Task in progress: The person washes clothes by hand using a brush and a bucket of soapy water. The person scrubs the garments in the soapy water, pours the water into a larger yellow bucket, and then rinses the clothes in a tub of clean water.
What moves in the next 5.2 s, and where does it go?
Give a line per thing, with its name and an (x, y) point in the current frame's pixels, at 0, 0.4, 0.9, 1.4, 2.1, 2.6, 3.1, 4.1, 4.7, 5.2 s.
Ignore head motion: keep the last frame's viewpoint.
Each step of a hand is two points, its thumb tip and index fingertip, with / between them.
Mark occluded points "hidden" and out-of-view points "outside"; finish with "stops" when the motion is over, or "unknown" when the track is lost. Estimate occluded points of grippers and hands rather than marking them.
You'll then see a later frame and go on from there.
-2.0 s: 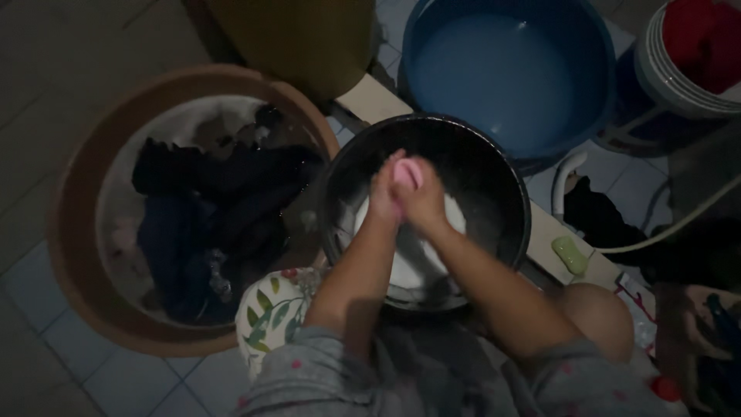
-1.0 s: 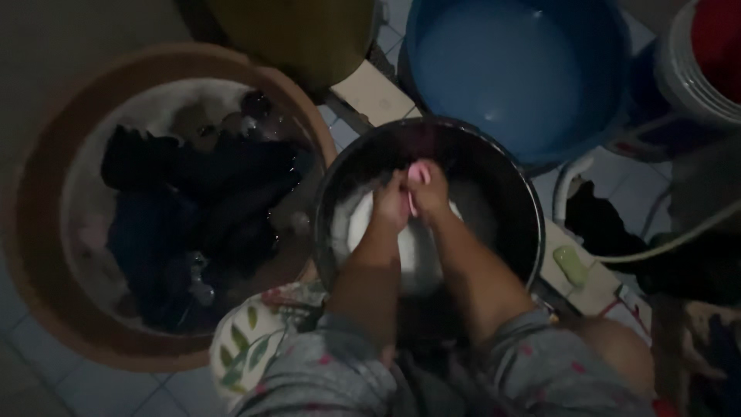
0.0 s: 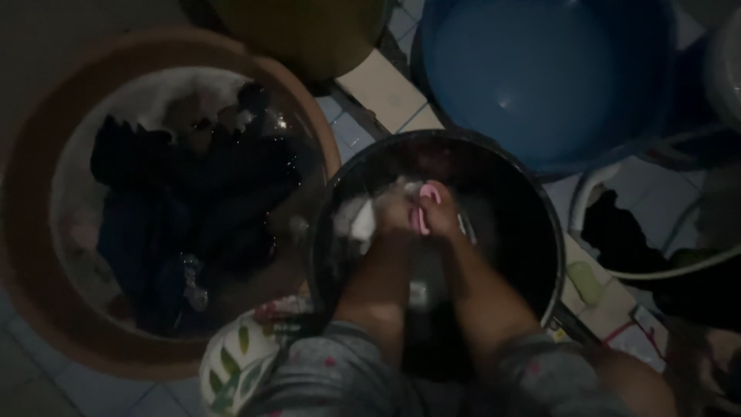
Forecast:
pink scrub brush: (426, 203) (439, 185) (434, 214) (457, 203) (461, 189) (435, 211) (445, 220) (453, 182) (440, 216) (463, 191)
small dark green cloth: hidden hidden hidden (433, 229) (441, 205) (413, 205) (425, 216) (440, 232) (437, 213) (434, 196)
left hand: (405, 181)/(412, 192) (414, 182)/(420, 182) (424, 194)/(429, 193) (431, 210)/(445, 208) (425, 188)/(415, 180) (393, 187)/(433, 190) (416, 181)/(423, 181) (437, 186)/(446, 193) (420, 179)/(433, 181) (443, 190)/(435, 175)
right hand: (421, 200)/(420, 189) (428, 184)/(427, 177) (437, 201)/(442, 192) (473, 186)/(463, 187) (439, 189)/(460, 170) (426, 207)/(435, 182) (429, 222)/(448, 195) (432, 194)/(448, 168) (428, 215)/(443, 185) (446, 191)/(464, 167)

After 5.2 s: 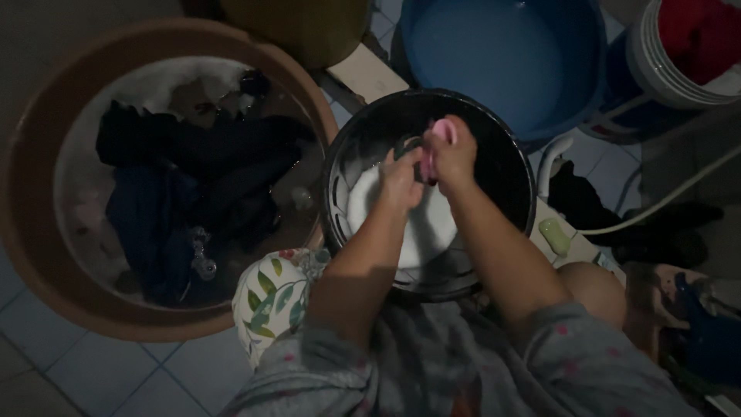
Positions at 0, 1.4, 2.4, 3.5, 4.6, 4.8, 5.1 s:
pink scrub brush: (437, 144) (428, 171) (433, 146) (594, 128) (397, 157) (404, 181) (408, 177)
small dark green cloth: (411, 156) (409, 168) (416, 176) hidden hidden hidden hidden
left hand: (418, 149)/(410, 138) (400, 140)/(401, 135) (413, 156)/(417, 141) (399, 186)/(399, 172) (376, 155)/(382, 150) (386, 187)/(389, 185) (389, 196)/(391, 197)
right hand: (422, 144)/(436, 123) (424, 161)/(429, 142) (420, 149)/(430, 128) (587, 115)/(602, 86) (391, 154)/(397, 134) (395, 190)/(401, 172) (409, 205)/(411, 191)

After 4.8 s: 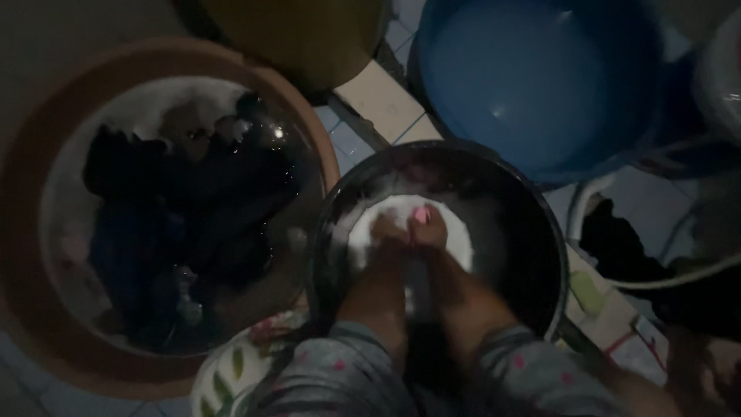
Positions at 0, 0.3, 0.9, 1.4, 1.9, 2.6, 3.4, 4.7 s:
pink scrub brush: (420, 217) (423, 215) (430, 210) (410, 217) (429, 232) (422, 215) (421, 232) (432, 224)
small dark green cloth: hidden hidden hidden hidden (397, 223) hidden hidden (417, 224)
left hand: (400, 222)/(404, 220) (405, 229)/(408, 230) (413, 190)/(421, 193) (393, 191)/(411, 193) (389, 196)/(392, 203) (410, 198)/(419, 202) (413, 204)/(420, 201) (422, 211)/(418, 210)
right hand: (410, 226)/(417, 206) (427, 240)/(430, 223) (424, 202)/(431, 186) (404, 202)/(408, 189) (426, 222)/(435, 202) (417, 218)/(425, 195) (417, 223)/(428, 201) (429, 210)/(422, 205)

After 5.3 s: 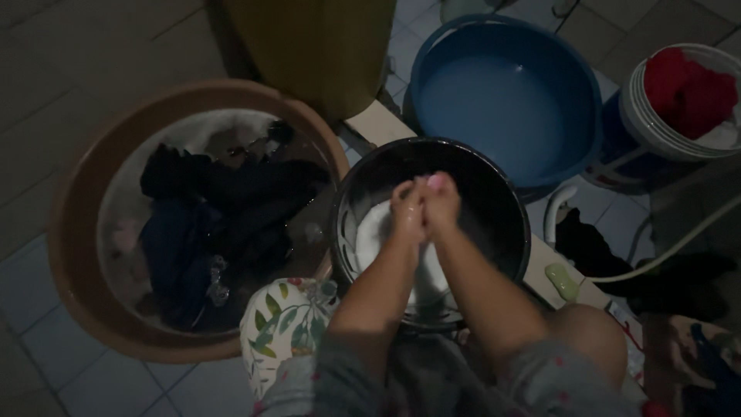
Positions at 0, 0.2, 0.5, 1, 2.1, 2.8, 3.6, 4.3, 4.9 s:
pink scrub brush: (433, 184) (429, 193) (442, 195) (437, 202) (422, 202) (440, 202) (448, 223) (431, 201) (433, 196)
small dark green cloth: hidden hidden hidden hidden hidden hidden (423, 192) (408, 219) (416, 216)
left hand: (419, 185)/(414, 183) (418, 193)/(419, 185) (431, 206)/(432, 188) (431, 201)/(434, 183) (408, 186)/(418, 191) (420, 204)/(427, 194) (417, 193)/(421, 180) (419, 207)/(419, 183) (412, 195)/(412, 191)
right hand: (425, 183)/(435, 177) (422, 186)/(429, 175) (434, 193)/(439, 182) (438, 194)/(450, 179) (417, 198)/(428, 178) (432, 195)/(441, 183) (453, 198)/(447, 202) (416, 208)/(420, 177) (419, 196)/(434, 181)

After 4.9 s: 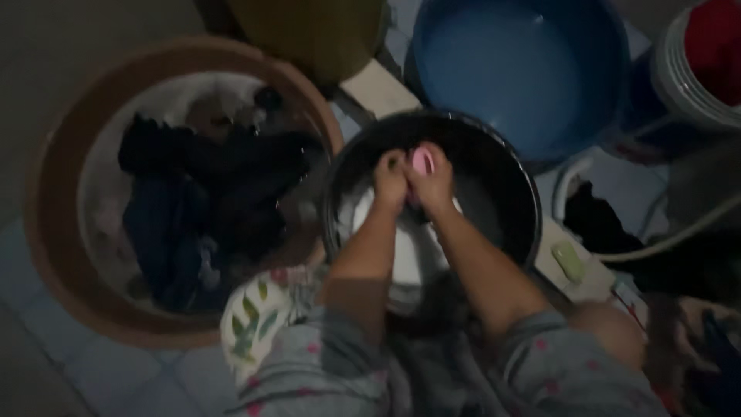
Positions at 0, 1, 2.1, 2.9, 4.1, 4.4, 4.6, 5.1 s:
pink scrub brush: (421, 164) (413, 185) (428, 180) (430, 172) (420, 168) (419, 176) (421, 175) (412, 186)
small dark green cloth: (404, 185) hidden (421, 167) (409, 160) (406, 175) (405, 175) (406, 178) (391, 165)
left hand: (400, 163)/(401, 158) (401, 170)/(409, 171) (413, 167)/(418, 153) (413, 161)/(413, 152) (399, 162)/(402, 158) (407, 168)/(411, 148) (408, 173)/(411, 159) (399, 164)/(400, 146)
right hand: (406, 165)/(423, 147) (416, 182)/(405, 168) (428, 161)/(438, 147) (426, 159)/(437, 147) (407, 169)/(427, 141) (409, 164)/(423, 143) (413, 167)/(426, 150) (415, 174)/(423, 155)

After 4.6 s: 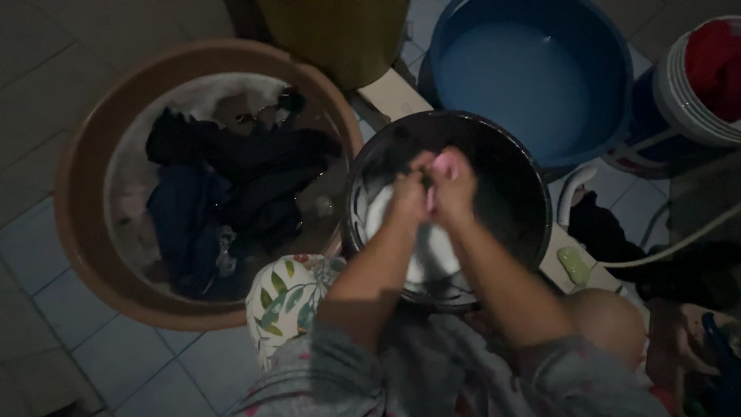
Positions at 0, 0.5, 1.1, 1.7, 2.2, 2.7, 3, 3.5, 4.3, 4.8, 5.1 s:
pink scrub brush: (440, 176) (433, 186) (450, 169) (450, 178) (450, 183) (439, 191) (433, 195) (444, 181) (453, 185) (441, 181) (448, 175)
small dark green cloth: (424, 180) (410, 167) (424, 168) (405, 178) (392, 186) hidden hidden hidden (433, 180) (424, 185) (427, 185)
left hand: (427, 175)/(429, 162) (418, 166)/(420, 149) (431, 179)/(433, 162) (403, 212)/(401, 201) (401, 203)/(396, 193) (410, 208)/(403, 199) (428, 170)/(420, 166) (438, 179)/(435, 163) (428, 162)/(433, 173) (417, 156)/(431, 164) (429, 183)/(430, 168)
right hand: (433, 169)/(445, 153) (436, 174)/(444, 157) (442, 167)/(450, 146) (427, 216)/(433, 211) (444, 185)/(442, 182) (422, 214)/(432, 206) (431, 185)/(430, 180) (447, 174)/(448, 159) (452, 171)/(450, 159) (428, 197)/(438, 156) (434, 179)/(444, 159)

